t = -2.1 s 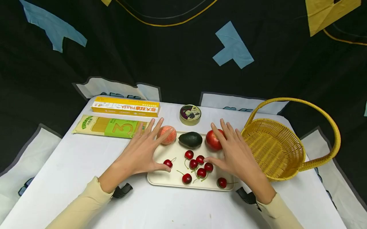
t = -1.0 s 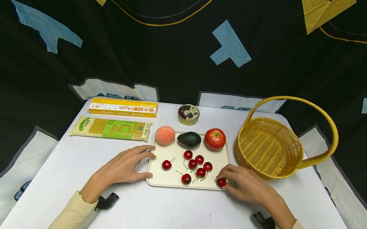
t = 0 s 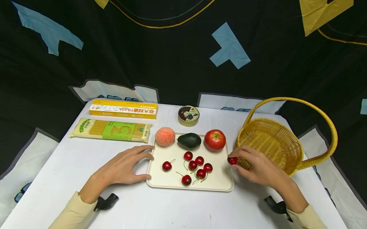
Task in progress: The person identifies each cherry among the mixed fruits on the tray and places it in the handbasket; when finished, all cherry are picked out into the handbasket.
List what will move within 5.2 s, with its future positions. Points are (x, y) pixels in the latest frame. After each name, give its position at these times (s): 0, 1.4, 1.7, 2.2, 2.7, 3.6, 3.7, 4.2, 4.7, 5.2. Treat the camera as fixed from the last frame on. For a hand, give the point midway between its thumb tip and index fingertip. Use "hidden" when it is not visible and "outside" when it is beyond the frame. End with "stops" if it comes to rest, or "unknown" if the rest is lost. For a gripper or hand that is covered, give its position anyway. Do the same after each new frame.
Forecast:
red cherry: (233, 160) (251, 145) (253, 145) (256, 142) (258, 142) stops
right hand: (226, 163) (246, 146) (247, 145) (250, 142) (253, 140) (236, 148) (231, 152) (213, 164) (204, 167) (203, 166)

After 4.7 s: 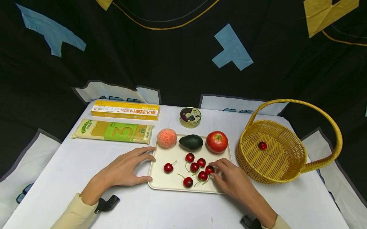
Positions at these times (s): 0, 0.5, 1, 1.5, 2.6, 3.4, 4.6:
red cherry: (210, 170) (210, 169) (216, 165) (231, 157) (257, 147) stops
right hand: (206, 169) (205, 168) (211, 166) (225, 159) (250, 148) (249, 146) (250, 145)

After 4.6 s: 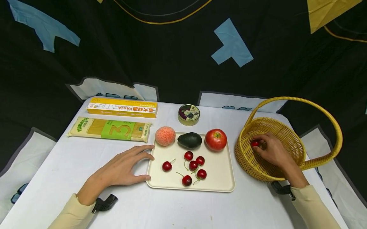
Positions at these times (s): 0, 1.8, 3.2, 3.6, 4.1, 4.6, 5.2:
red cherry: (201, 174) (201, 174) (202, 176) (207, 172) (219, 160) (239, 148) (247, 143)
right hand: (249, 143) (212, 156) (198, 178) (202, 173) (213, 162) (234, 149) (242, 143)

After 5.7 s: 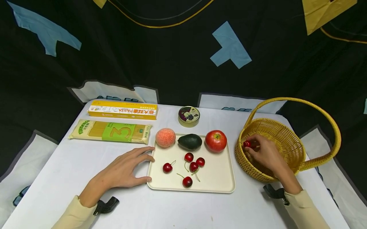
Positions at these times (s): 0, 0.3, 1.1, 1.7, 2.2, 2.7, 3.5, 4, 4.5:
right hand: (242, 144) (245, 144) (247, 146) (244, 138) (232, 138) (218, 146) (198, 164) (196, 168) (200, 167)

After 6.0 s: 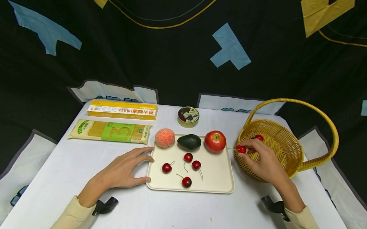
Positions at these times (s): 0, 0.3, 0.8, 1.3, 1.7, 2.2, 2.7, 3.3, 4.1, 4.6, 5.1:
red cherry: (241, 149) (247, 148) (252, 147) (252, 149) (250, 152) stops
right hand: (235, 150) (242, 148) (247, 148) (245, 150) (243, 152) (241, 153) (243, 147) (232, 141) (209, 153) (198, 165) (192, 170)

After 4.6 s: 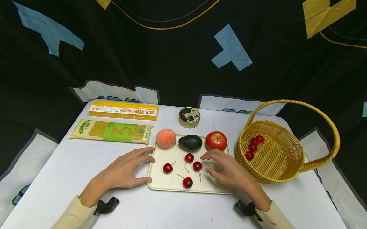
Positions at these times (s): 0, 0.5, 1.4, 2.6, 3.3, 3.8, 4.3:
red cherry: (197, 166) (197, 166) (203, 169) (249, 141) (264, 137) (269, 139) (267, 143)
right hand: (199, 165) (193, 171) (198, 171) (243, 141) (259, 139) (263, 139) (260, 143)

